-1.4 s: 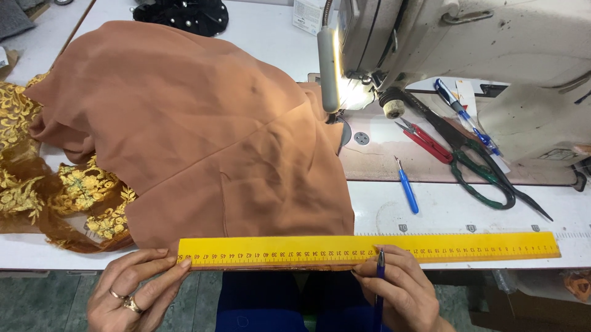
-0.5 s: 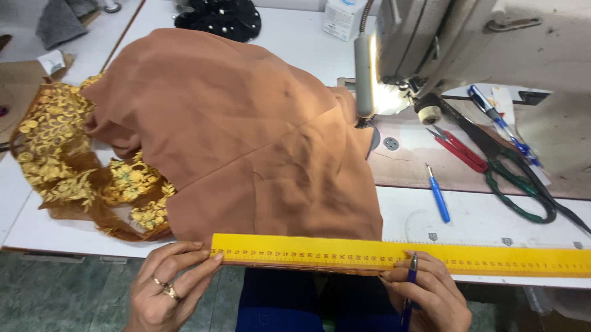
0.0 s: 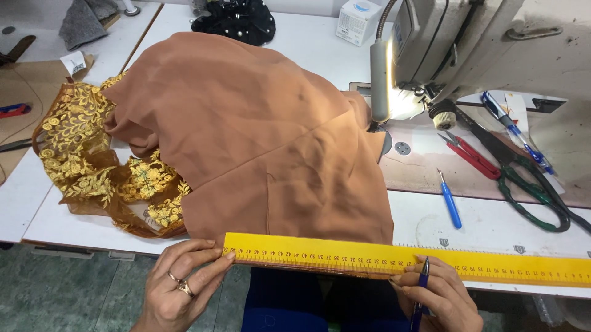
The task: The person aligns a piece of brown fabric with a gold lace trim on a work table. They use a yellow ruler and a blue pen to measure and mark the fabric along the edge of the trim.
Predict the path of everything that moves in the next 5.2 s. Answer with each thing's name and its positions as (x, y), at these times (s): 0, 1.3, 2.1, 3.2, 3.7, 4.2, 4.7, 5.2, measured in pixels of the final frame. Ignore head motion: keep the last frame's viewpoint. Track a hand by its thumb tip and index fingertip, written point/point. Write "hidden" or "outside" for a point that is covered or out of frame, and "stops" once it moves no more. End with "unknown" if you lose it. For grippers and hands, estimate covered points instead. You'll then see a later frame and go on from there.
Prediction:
yellow ruler: (417, 260) (428, 252) (487, 170) (477, 168) stops
dark blue pen: (420, 295) (478, 268) (573, 221) (360, 274) (323, 278) stops
brown fabric with gold lace trim: (245, 150) (245, 150) (245, 150) (236, 146) stops
left hand: (227, 268)/(229, 253) (224, 264)/(217, 244) (223, 267)/(228, 249) (227, 272)/(229, 255) (215, 268)/(230, 250) (225, 287)/(249, 261) (221, 284)/(241, 254) (231, 279)/(246, 254)
right hand: (398, 302)/(405, 287) (463, 280)/(454, 255) (552, 228)/(561, 198) (340, 292)/(331, 277) (303, 284)/(300, 275) (305, 284)/(299, 275) (310, 290)/(300, 272) (302, 283)/(298, 273)

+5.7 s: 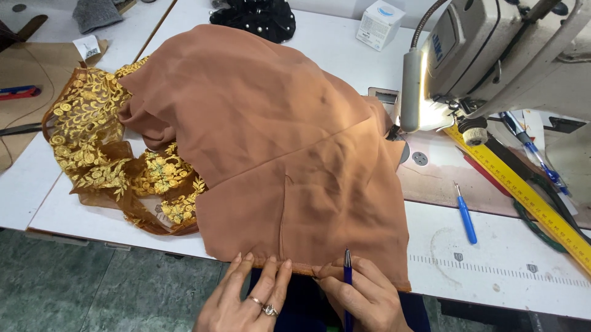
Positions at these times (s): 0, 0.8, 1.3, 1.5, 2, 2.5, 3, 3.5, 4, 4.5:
dark blue pen: (348, 290) (348, 290) (347, 291) (346, 291) (347, 289) (429, 301) (416, 303) (439, 315) (428, 309) (430, 305)
left hand: (272, 284)/(290, 260) (252, 282)/(272, 261) (252, 278)/(269, 260) (254, 287)/(268, 259) (281, 286)/(305, 256) (273, 280)/(306, 257) (283, 287)/(306, 259) (289, 287)/(306, 259) (279, 283)/(306, 260) (274, 280)/(306, 260)
right hand: (325, 291)/(321, 283) (323, 284)/(323, 282) (325, 286)/(323, 282) (324, 286)/(324, 283) (333, 290)/(326, 278) (399, 306)/(390, 291) (385, 298)/(384, 291) (409, 312)/(400, 298) (397, 300)/(393, 296) (398, 301)/(395, 295)

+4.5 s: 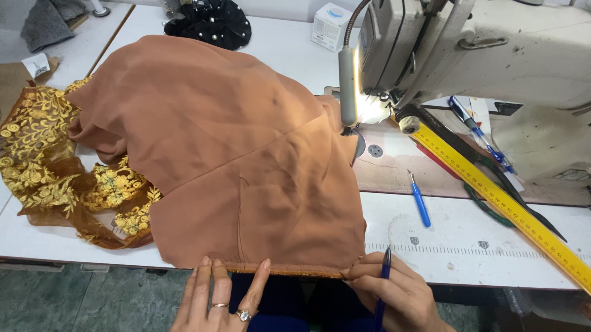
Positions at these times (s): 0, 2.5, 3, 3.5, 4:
yellow ruler: (484, 188) (430, 249) (405, 257) (396, 255) (385, 258)
dark blue pen: (383, 287) hidden (492, 257) (469, 256) (459, 256)
left hand: (236, 281)/(266, 258) (254, 304)/(268, 261) (256, 297)/(241, 265) (232, 298)/(208, 267) (206, 298)/(194, 266)
right hand: (354, 287)/(351, 282) (484, 276)/(483, 244) (448, 287)/(450, 247) (428, 284)/(429, 241) (418, 280)/(422, 241)

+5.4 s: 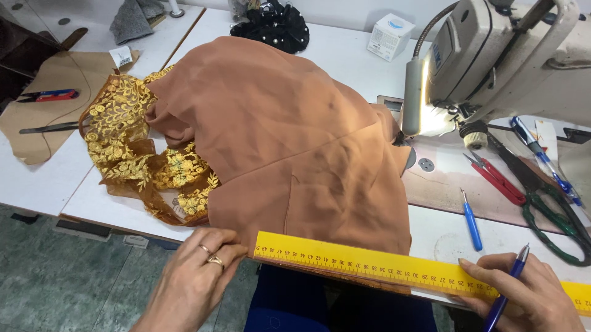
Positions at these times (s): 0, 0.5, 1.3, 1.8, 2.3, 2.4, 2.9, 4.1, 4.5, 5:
dark blue pen: (507, 287) (509, 286) (502, 285) (501, 287) (495, 291) (495, 290) (495, 293) (490, 293) stops
left hand: (243, 256)/(248, 244) (236, 264)/(246, 248) (237, 265)/(248, 247) (237, 270)/(246, 251) (238, 270)/(251, 246) (238, 271)/(250, 247) (238, 273)/(249, 254) (307, 309)/(319, 262) (290, 291)/(325, 260) (300, 296)/(321, 256)
right hand: (461, 301)/(463, 264) (454, 303)/(460, 266) (452, 305)/(457, 266) (454, 305)/(456, 263) (457, 303)/(455, 261) stops

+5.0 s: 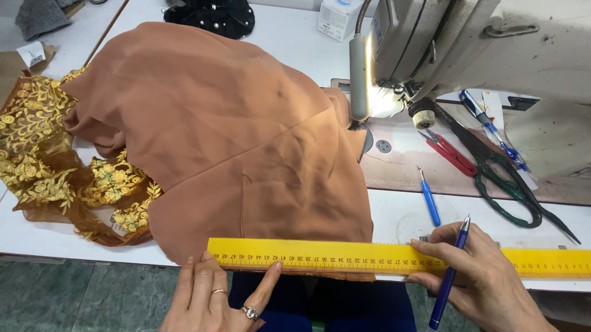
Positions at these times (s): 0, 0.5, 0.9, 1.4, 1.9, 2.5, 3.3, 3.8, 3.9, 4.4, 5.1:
dark blue pen: (451, 271) (449, 269) (446, 276) (408, 264) (405, 261) (411, 261) (405, 205) (384, 209) (372, 225) (366, 230) (364, 227)
left hand: (261, 307)/(281, 261) (242, 293)/(281, 259) (247, 293)/(280, 258) (230, 281)/(281, 259) (229, 277)/(282, 256) (224, 277)/(281, 257) (226, 276)/(282, 257) (228, 278)/(282, 256) (227, 279)/(282, 255) (228, 279)/(281, 255) (233, 282)/(280, 255)
right hand: (415, 282)/(414, 243) (415, 277)/(415, 240) (410, 273)/(406, 252) (383, 248)/(366, 239) (384, 244)/(369, 236) (385, 245)/(372, 240) (377, 193)/(375, 189) (347, 221)/(362, 201) (344, 230)/(355, 217) (348, 224)/(358, 230) (361, 222)/(361, 229)

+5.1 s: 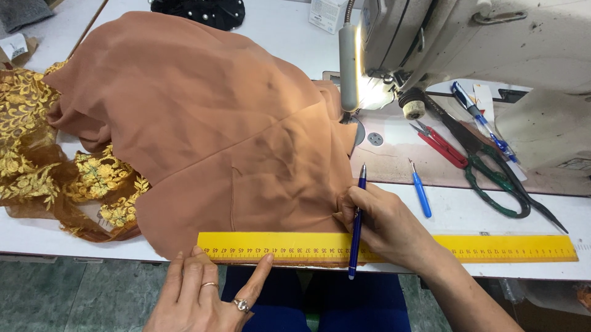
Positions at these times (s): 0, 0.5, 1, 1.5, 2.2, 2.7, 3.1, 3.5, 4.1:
dark blue pen: (357, 221) (395, 260) (381, 301) (384, 289) (374, 303) (369, 281) (367, 282) (414, 278) (417, 260)
left hand: (224, 279)/(272, 251) (217, 276)/(272, 253) (223, 280)/(271, 253) (217, 286)/(247, 256) (220, 279)/(269, 256) (220, 287)/(255, 254) (208, 286)/(254, 253) (224, 287)/(234, 254) (207, 275)/(211, 257)
right hand: (355, 217)/(355, 223) (370, 247)/(372, 248) (345, 286)/(356, 294) (346, 283)/(358, 281) (335, 291)/(349, 296) (338, 280)/(345, 267) (337, 280)/(346, 270) (391, 277)/(382, 263) (409, 265)/(390, 258)

